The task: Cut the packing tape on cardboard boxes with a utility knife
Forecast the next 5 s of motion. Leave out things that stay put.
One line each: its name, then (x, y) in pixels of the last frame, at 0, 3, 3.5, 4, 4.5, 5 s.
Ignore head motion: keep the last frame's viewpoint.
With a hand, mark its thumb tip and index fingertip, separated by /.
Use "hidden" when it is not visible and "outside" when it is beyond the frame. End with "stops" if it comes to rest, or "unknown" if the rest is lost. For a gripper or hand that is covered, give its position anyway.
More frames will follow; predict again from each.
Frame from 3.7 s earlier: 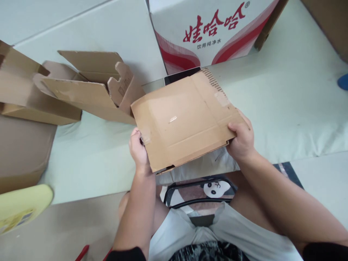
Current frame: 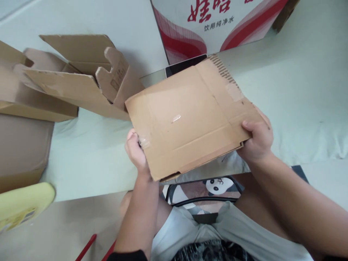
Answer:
flattened brown cardboard box with torn edge: (190, 118) (171, 147) (173, 160) (183, 148) (185, 143) (177, 131)
right hand: (239, 123)/(235, 111) (224, 124)/(215, 113) (218, 132)/(208, 135) (221, 121)/(212, 113) (220, 126)/(213, 121) (220, 116)/(216, 116)

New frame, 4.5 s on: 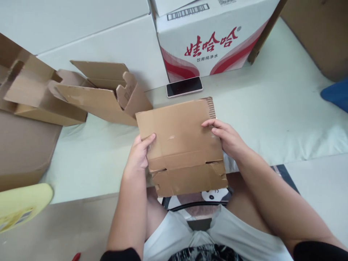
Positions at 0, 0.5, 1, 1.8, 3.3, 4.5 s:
flattened brown cardboard box with torn edge: (181, 145) (175, 136) (174, 137) (192, 146) (195, 152) (184, 137)
white utility knife: (215, 120) (215, 120) (220, 126) (213, 130) (207, 135) (238, 120)
left hand: (158, 136)/(154, 132) (150, 131)/(144, 129) (150, 131)/(144, 131) (167, 132)/(165, 130) (174, 135)/(172, 132) (153, 132)/(151, 131)
right hand: (209, 131)/(204, 127) (211, 125)/(208, 125) (222, 132)/(221, 125) (214, 134)/(220, 124) (198, 134)/(197, 130) (227, 118)/(233, 108)

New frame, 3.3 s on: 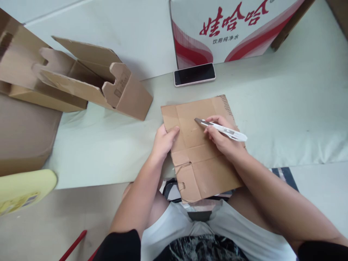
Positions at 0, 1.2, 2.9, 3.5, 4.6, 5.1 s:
flattened brown cardboard box with torn edge: (202, 147) (191, 130) (189, 135) (185, 130) stops
white utility knife: (223, 130) (255, 115) (228, 112) (224, 111) (225, 115) (226, 115)
left hand: (181, 127)/(177, 124) (159, 124)/(156, 122) unknown
right hand: (207, 127)/(206, 123) (241, 112)/(249, 101) (230, 114)/(227, 103) (223, 115)/(220, 104) (229, 116)/(222, 104) (231, 115)/(226, 103)

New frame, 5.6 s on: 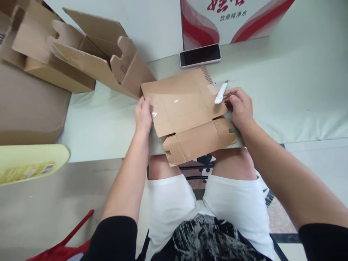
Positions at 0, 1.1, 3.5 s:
flattened brown cardboard box with torn edge: (188, 115) (191, 118) (185, 140)
white utility knife: (221, 93) (228, 94) (238, 114)
left hand: (150, 94)/(152, 100) (167, 142)/(164, 142) unknown
right hand: (227, 94)/(223, 97) (219, 113)/(222, 97) (226, 141)/(228, 130)

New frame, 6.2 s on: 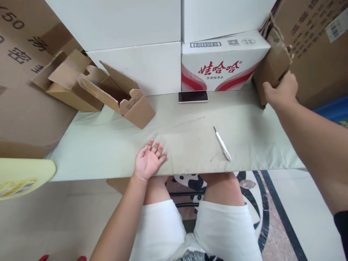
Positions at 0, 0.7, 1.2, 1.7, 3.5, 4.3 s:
flattened brown cardboard box with torn edge: (273, 65) (269, 69) (266, 73) stops
open brown cardboard box with wide flaps: (71, 83) (71, 83) (71, 83) (71, 83) (63, 72) hidden
left hand: (148, 147)/(151, 142) (149, 148)/(150, 142) (150, 147)/(150, 143) (151, 148)/(153, 144) (48, 78)/(37, 79) unknown

